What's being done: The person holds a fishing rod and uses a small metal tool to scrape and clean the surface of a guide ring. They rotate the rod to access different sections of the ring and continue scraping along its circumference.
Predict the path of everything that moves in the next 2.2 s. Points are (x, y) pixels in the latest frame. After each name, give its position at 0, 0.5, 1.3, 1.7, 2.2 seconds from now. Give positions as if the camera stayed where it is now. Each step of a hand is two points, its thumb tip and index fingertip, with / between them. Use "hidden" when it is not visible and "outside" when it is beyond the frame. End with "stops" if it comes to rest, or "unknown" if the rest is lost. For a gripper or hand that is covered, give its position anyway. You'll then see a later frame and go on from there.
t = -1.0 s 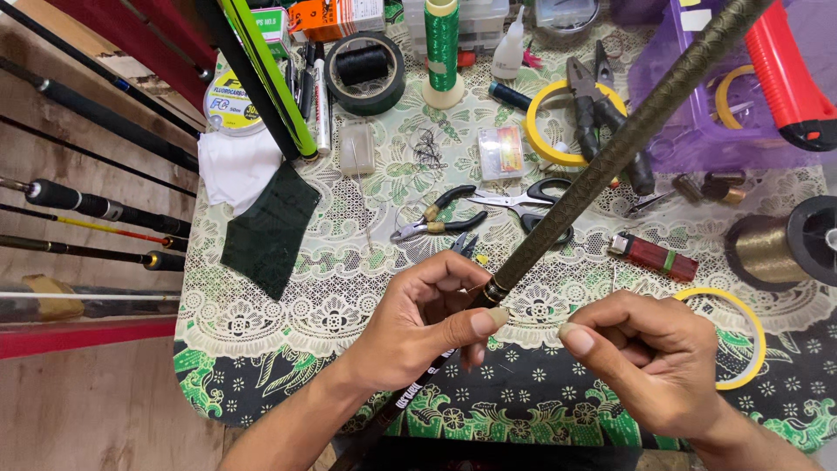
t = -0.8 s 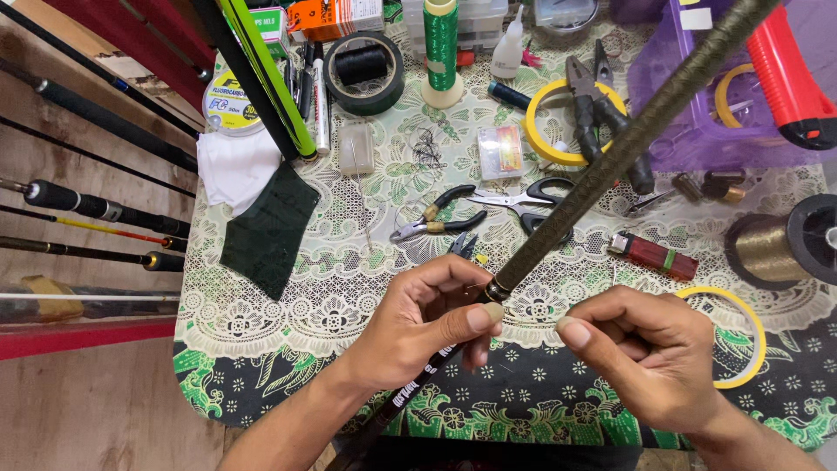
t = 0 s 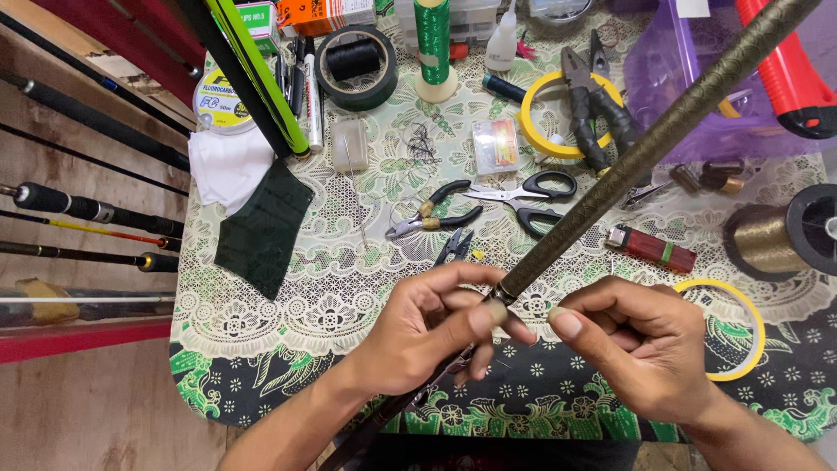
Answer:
dark fishing rod with olive-gold wrapped handle: (560, 238) (564, 246) (558, 237) (545, 229) (549, 222)
left hand: (496, 319)/(511, 291) (500, 329)/(500, 316) (487, 309)/(511, 325) (502, 330)/(486, 300) (487, 310)/(521, 306)

